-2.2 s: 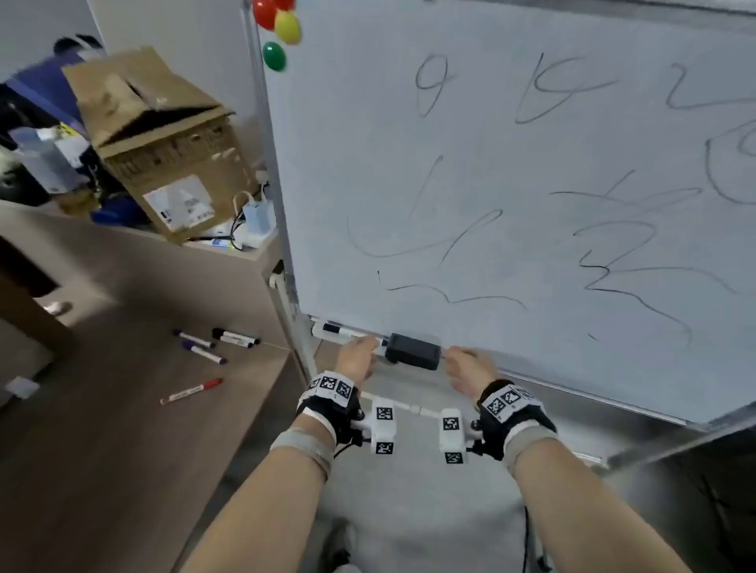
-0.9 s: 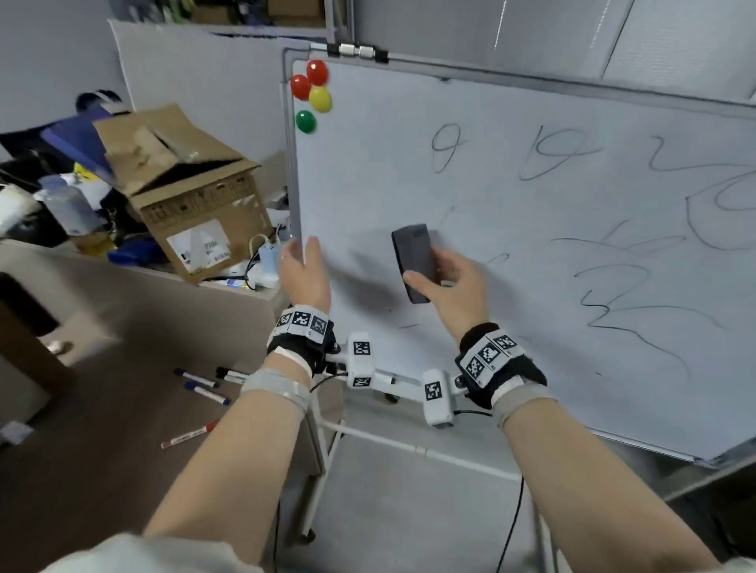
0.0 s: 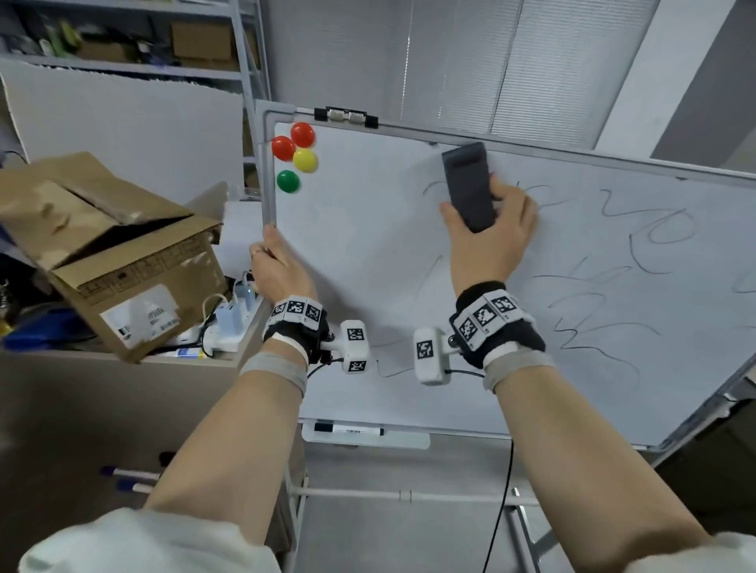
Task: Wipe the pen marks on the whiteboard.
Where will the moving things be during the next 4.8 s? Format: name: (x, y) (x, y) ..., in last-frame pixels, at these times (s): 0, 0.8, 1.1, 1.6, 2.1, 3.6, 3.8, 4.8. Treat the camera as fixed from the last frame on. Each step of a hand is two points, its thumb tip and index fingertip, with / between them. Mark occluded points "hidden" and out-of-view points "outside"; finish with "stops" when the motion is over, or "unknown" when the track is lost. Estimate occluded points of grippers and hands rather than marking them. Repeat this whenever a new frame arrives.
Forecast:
dark grey whiteboard eraser: (470, 188) (398, 208) (351, 319) (387, 254) (379, 380) (457, 241) (506, 202) (531, 208)
left hand: (264, 232)/(283, 252) (269, 258)/(288, 267) (270, 282)/(277, 283) (266, 296)/(277, 296) (268, 294)/(268, 288) (414, 148)/(407, 112) (408, 154)/(404, 122) (409, 142)/(409, 124)
right hand: (443, 212)/(485, 190) (405, 229)/(412, 188) (358, 338)/(355, 303) (385, 279)/(395, 244) (388, 400)/(380, 370) (462, 264)/(473, 228) (487, 221)/(524, 197) (513, 224)/(549, 212)

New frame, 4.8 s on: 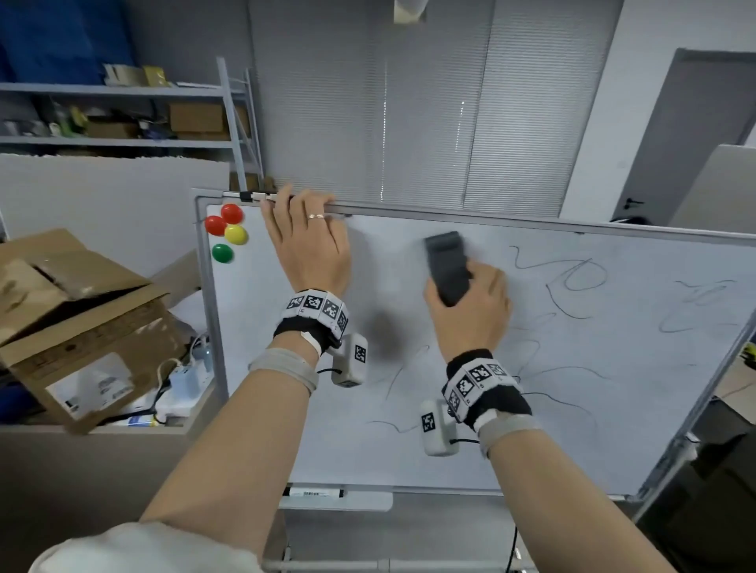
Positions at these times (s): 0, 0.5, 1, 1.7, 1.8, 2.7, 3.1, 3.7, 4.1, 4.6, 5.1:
dark grey whiteboard eraser: (448, 267) (457, 272) (514, 271) (590, 276) (545, 271) (536, 306) (654, 315) (648, 294) (745, 296) (747, 294) (690, 302)
left hand: (325, 217)/(326, 201) (408, 212)/(411, 206) (460, 218)/(461, 209) (476, 219)/(466, 213) (499, 224)/(491, 213) (523, 221)/(518, 210) (528, 222)/(519, 214) (581, 217)/(563, 221) (648, 229)/(637, 225) (638, 228)/(622, 225) (634, 228)/(620, 222)
right hand: (432, 283)/(465, 270) (443, 290)/(472, 274) (502, 289)/(529, 268) (569, 285)/(603, 277) (534, 289)/(561, 272) (531, 327)/(549, 298) (629, 322)/(659, 327) (628, 305)/(659, 295) (729, 301)/outside (727, 301)/outside (679, 316)/(709, 285)

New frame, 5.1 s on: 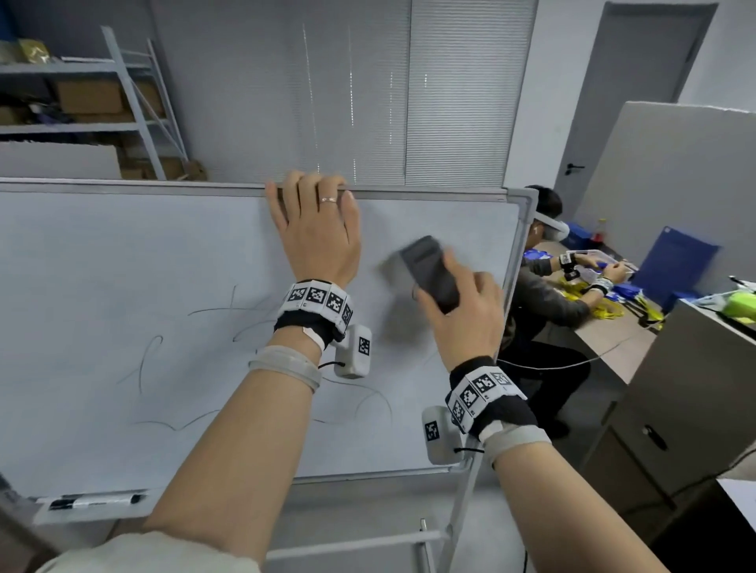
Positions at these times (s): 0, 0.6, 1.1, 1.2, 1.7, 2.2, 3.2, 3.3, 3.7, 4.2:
dark grey whiteboard eraser: (432, 274) (447, 293) (506, 289) (495, 300) (473, 329) (464, 342) (453, 340) (452, 335) (440, 319) (420, 337)
left hand: (342, 193)/(339, 187) (338, 198)/(338, 185) (337, 200)/(337, 188) (337, 200)/(337, 186) (335, 202)/(336, 188) (327, 201)/(331, 186) (255, 206)/(259, 181) stops
right hand: (423, 290)/(449, 254) (432, 312)/(464, 280) (486, 299)/(527, 289) (472, 310)/(511, 303) (455, 343)/(487, 336) (447, 356)/(480, 354) (432, 345)/(465, 352) (431, 343)/(464, 348) (419, 329)/(452, 325) (396, 335)/(427, 344)

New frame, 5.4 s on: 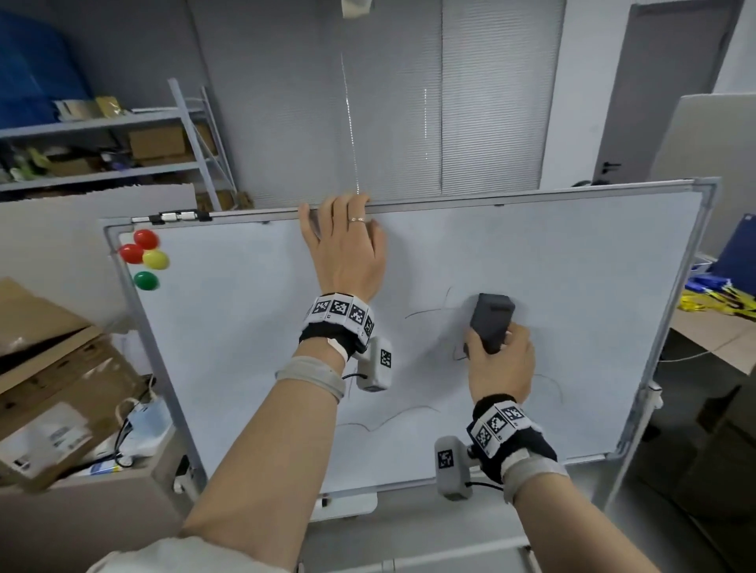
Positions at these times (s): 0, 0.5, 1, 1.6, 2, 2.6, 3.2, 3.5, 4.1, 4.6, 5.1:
dark grey whiteboard eraser: (490, 323) (465, 306) (484, 286) (465, 277) (389, 326) (393, 300) (364, 321) (344, 358) (350, 325) (333, 390) (334, 419)
left hand: (368, 223)/(365, 200) (367, 228)/(364, 201) (368, 230)/(364, 202) (356, 232)/(362, 199) (327, 224)/(323, 199) (302, 232)/(298, 204) (285, 248)/(271, 207) (288, 246)/(269, 206) (290, 263)/(258, 211) (272, 370)/(218, 358) (272, 391)/(223, 382)
right hand: (469, 332)/(500, 328) (446, 317)/(475, 309) (462, 303)/(493, 286) (449, 296)/(484, 277) (391, 346)/(403, 322) (391, 325)/(406, 298) (365, 344)/(379, 320) (347, 380)/(356, 354) (356, 351)/(364, 325) (341, 415)/(345, 386) (343, 440)/(342, 411)

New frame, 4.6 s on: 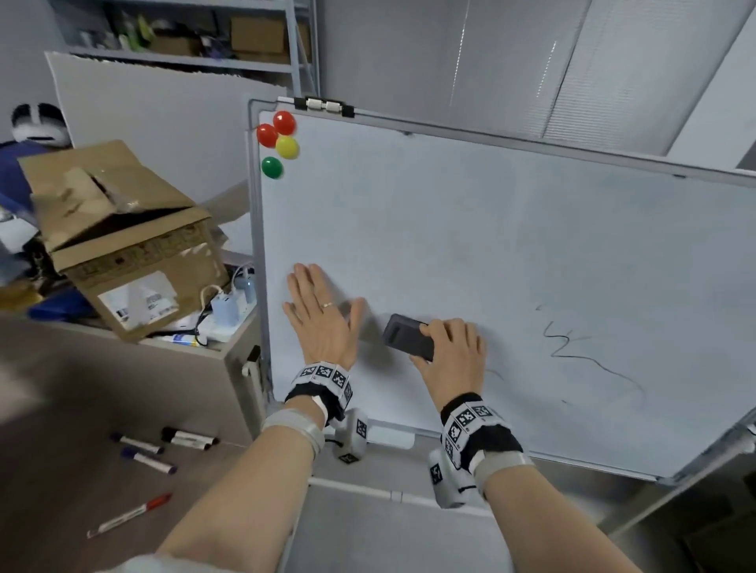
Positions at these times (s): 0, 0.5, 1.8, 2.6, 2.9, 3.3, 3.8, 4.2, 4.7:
dark grey whiteboard eraser: (411, 337) (401, 364) (412, 399) (427, 399) (400, 370) (405, 374) (466, 402) (486, 391) (517, 357)
left hand: (358, 299)/(309, 271) (351, 319)/(306, 296) (346, 433)/(318, 416) (340, 440)/(324, 419) (340, 440)/(324, 417) (343, 441)/(327, 419) (398, 460)/(378, 438) (408, 470)/(388, 437) (435, 440)/(406, 426)
right hand: (412, 363)/(425, 337) (404, 386)/(412, 359) (417, 417)/(425, 394) (430, 419)/(441, 397) (407, 390)/(412, 365) (410, 391)/(418, 364) (472, 424)/(477, 389) (494, 410)/(501, 379) (522, 371)/(532, 343)

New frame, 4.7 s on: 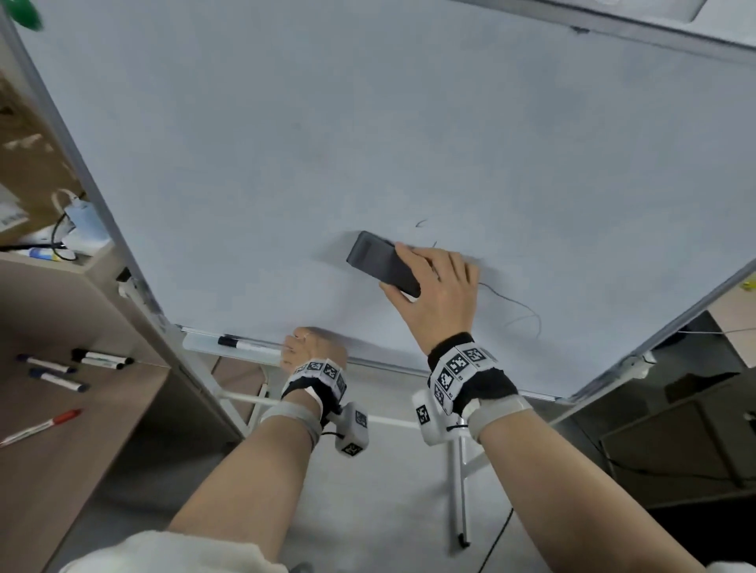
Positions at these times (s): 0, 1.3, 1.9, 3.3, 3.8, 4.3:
dark grey whiteboard eraser: (385, 265) (434, 254) (453, 218) (435, 243) (483, 260) (536, 236)
left hand: (327, 354)/(300, 342) (378, 360)/(380, 354) (393, 390)/(387, 379) (400, 394)/(388, 376) (401, 399)/(390, 378) (400, 399)/(384, 388)
right hand: (390, 281)/(402, 249) (444, 270)/(450, 239) (461, 237)/(475, 205) (444, 264)/(449, 229) (485, 283)/(500, 254) (534, 259)/(560, 237)

